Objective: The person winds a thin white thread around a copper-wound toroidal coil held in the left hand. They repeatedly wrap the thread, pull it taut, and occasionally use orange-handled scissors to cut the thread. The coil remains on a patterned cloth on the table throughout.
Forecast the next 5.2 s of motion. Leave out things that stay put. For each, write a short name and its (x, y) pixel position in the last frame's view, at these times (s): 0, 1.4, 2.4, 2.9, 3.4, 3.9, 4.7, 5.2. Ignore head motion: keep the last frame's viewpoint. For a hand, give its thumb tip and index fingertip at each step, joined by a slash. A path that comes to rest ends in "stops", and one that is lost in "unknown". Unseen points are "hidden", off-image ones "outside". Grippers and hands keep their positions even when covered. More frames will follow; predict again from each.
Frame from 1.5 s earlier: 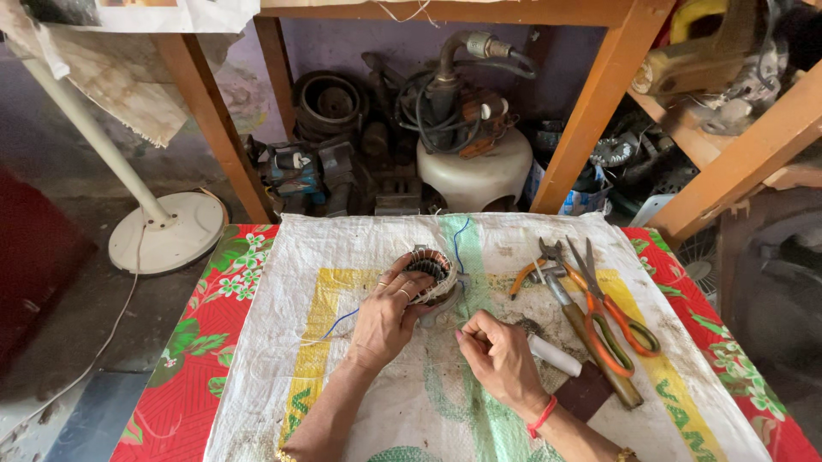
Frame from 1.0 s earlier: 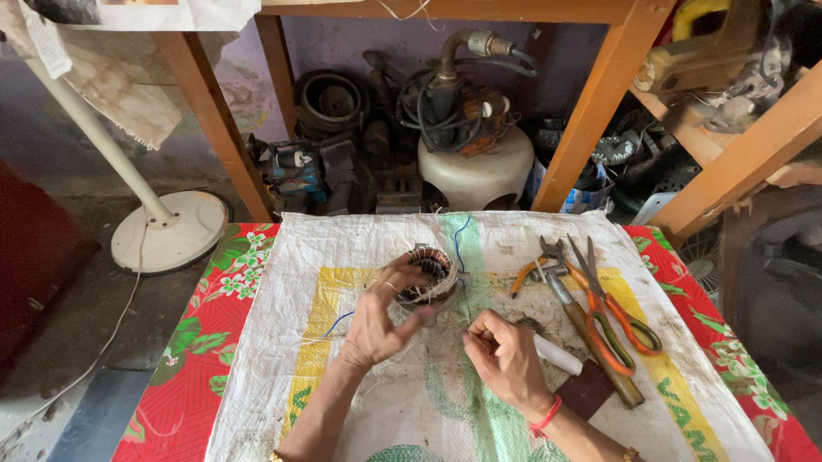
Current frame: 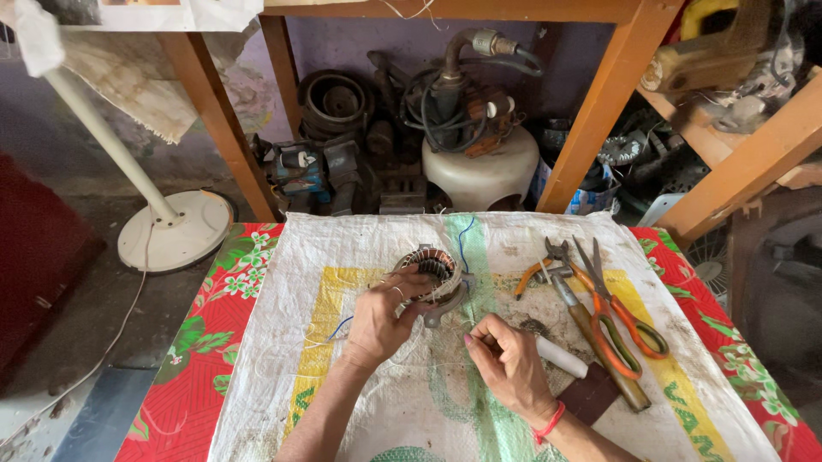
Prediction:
left hand: (423, 305)/(427, 286) (419, 308)/(427, 268) (422, 287)/(426, 275) (420, 287)/(425, 277) (419, 285)/(424, 277) (405, 277)/(416, 265) (369, 263)/(393, 257) (430, 304)/(431, 280)
right hand: (469, 339)/(477, 352) (458, 336)/(468, 341) (447, 333)/(457, 344) (450, 332)/(460, 344) (453, 334)/(462, 346) stops

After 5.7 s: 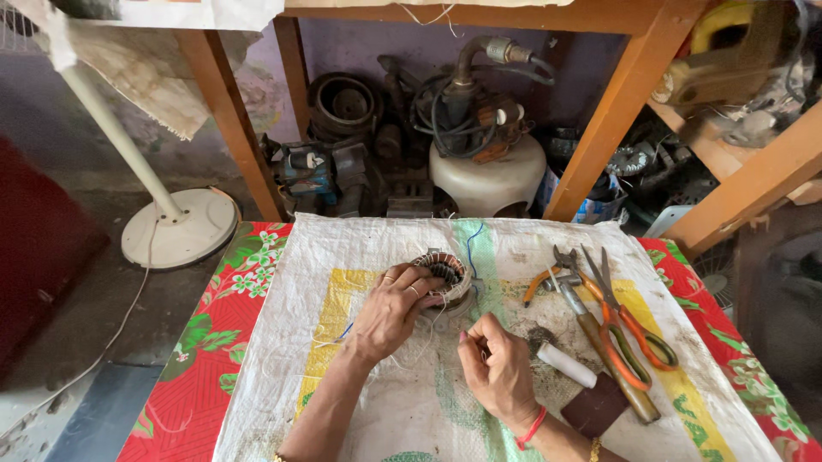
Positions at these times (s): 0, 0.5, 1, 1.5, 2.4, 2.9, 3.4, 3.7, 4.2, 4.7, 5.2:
copper-wound toroidal coil: (438, 278) (436, 278) (435, 279) (429, 272) (429, 274) (438, 284) (441, 288) (443, 288) (443, 288) (443, 286) (450, 291)
thin white thread: (434, 316) (431, 316) (427, 315) (418, 307) (420, 306) (434, 311) (446, 315) (451, 319) (450, 319) (467, 325) (477, 299)
left hand: (430, 301)/(441, 280) (434, 302)/(441, 278) (417, 299)/(432, 283) (401, 293)/(415, 273) (402, 295)/(419, 274) (417, 306)/(434, 284) (440, 287)/(427, 279) (445, 286)/(425, 299) (451, 286)/(442, 283) (447, 275)/(445, 276) (444, 277)/(444, 278)
right hand: (464, 335)/(474, 346) (466, 334)/(475, 346) (469, 335)/(478, 348) (469, 329)/(477, 345) (461, 316)/(471, 331) (460, 321)/(470, 332) (455, 327)/(458, 332) (454, 326)/(461, 333) (453, 326)/(460, 328) (479, 322)/(480, 338) (472, 309)/(463, 284)

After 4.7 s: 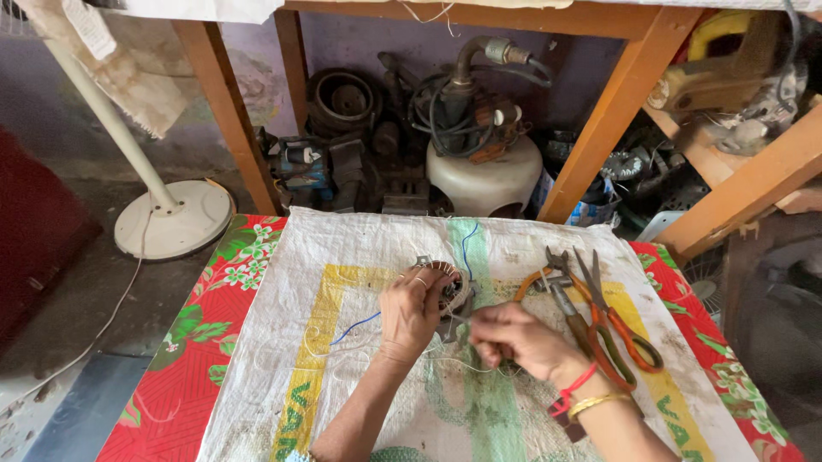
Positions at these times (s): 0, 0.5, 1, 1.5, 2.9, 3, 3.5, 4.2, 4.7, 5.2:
thin white thread: (462, 326) (472, 300) (461, 295) (474, 301) (477, 303) (498, 291) (541, 291) (478, 308) (550, 288) (520, 328)
left hand: (443, 276)/(442, 278) (440, 278)/(441, 280) (447, 289)/(444, 285) (449, 313)/(443, 300) (454, 319)/(442, 302) stops
right hand: (474, 324)/(474, 339) (467, 310)/(459, 285) (473, 282)/(467, 282) (494, 290)/(494, 287) (490, 310)/(496, 314) (539, 296)/(540, 297) (577, 276)/(592, 257) (500, 320)/(512, 327) (623, 262)/(619, 266) (539, 314)/(527, 306)

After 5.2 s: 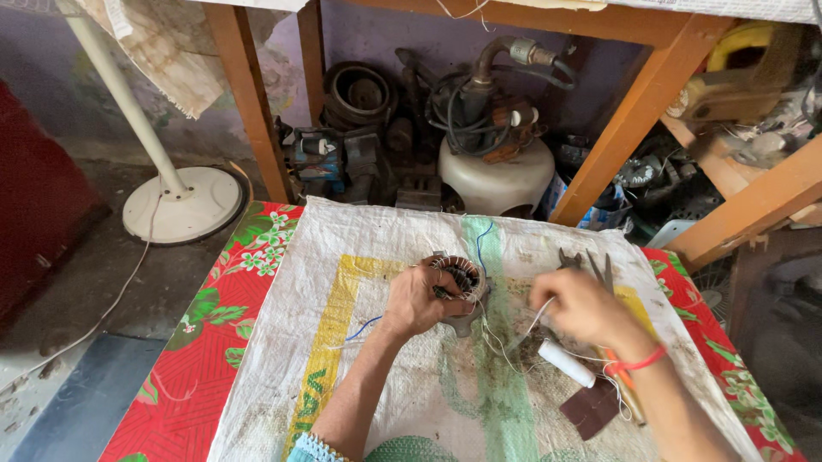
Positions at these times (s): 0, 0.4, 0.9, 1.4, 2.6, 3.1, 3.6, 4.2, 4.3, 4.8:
thin white thread: (533, 323) (576, 303) (497, 333) (477, 305) (479, 305) (474, 305) (468, 313) (490, 323) (490, 324) (479, 315)
right hand: (553, 311)/(541, 302) (620, 262)/(638, 223) (499, 307)/(509, 280) (471, 319)/(481, 314) (495, 308)/(492, 311) (479, 317)/(488, 305) (471, 327)/(479, 332) (494, 305)/(494, 314) (491, 304)/(493, 310) (476, 328)/(481, 331)

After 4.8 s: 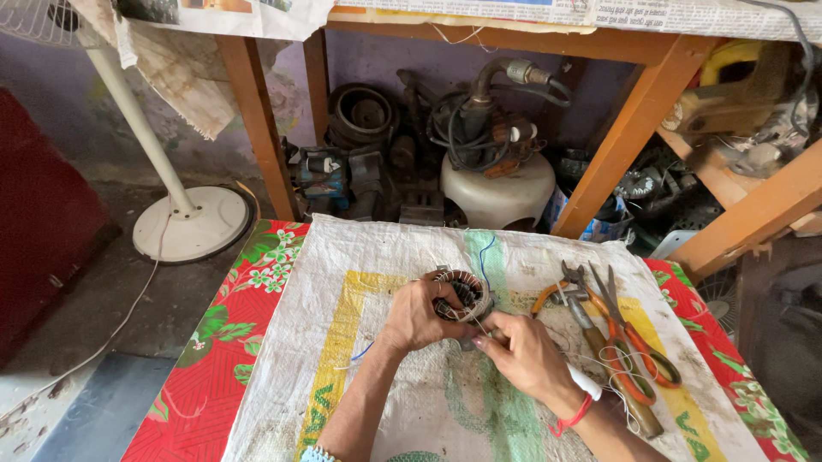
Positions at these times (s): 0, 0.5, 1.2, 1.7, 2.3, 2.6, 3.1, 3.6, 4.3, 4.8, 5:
thin white thread: (480, 326) (461, 321) (444, 312) (453, 342) (448, 289) (443, 332) (453, 345) (458, 275) (507, 354) stops
left hand: (467, 335)/(455, 309) (471, 331)/(455, 308) (467, 315)/(453, 303) (461, 325)/(458, 308) (470, 329)/(457, 308) (463, 324)/(454, 309) (462, 327)/(458, 308) (469, 332)/(459, 312) (462, 307)/(460, 316) (471, 318)/(460, 313) (471, 318)/(460, 312)
right hand: (478, 340)/(483, 342) (464, 331)/(465, 334) (438, 317)/(438, 331) (446, 354)/(444, 360) (449, 266)/(448, 287) (438, 341)/(436, 353) (444, 356)/(440, 362) (465, 265)/(461, 285) (423, 324)/(422, 327) outside/(377, 456) outside/(420, 437)

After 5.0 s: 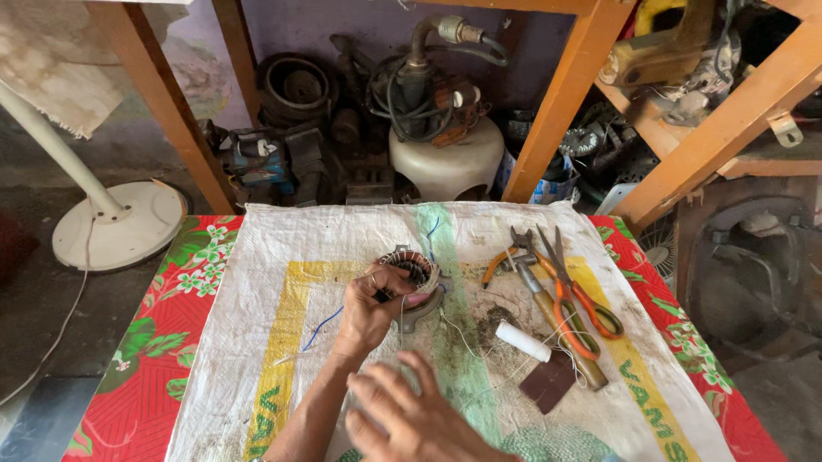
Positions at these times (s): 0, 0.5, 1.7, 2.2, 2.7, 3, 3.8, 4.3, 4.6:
copper-wound toroidal coil: (407, 277) (409, 277) (391, 266) (390, 269) (389, 269) (393, 270) (394, 273) (404, 278) (410, 275)
thin white thread: (459, 334) (507, 298) (509, 301) (479, 295) (427, 307) (426, 318) (410, 315) (415, 310) (414, 307)
left hand: (421, 299)/(409, 295) (420, 299)/(407, 297) (391, 275)/(380, 276) (389, 276)/(376, 279) (392, 276)/(381, 277) (394, 277)/(383, 278) (403, 282)/(393, 284) (419, 296)/(406, 294) (413, 298)/(407, 293)
right hand: outside/(373, 431) (530, 301)/(523, 294) (534, 313)/(526, 304) (495, 284)/(500, 281) (429, 312)/(433, 316) (423, 323)/(433, 327) (419, 342)/(424, 337) (427, 336)/(429, 323) (424, 313)/(424, 305)

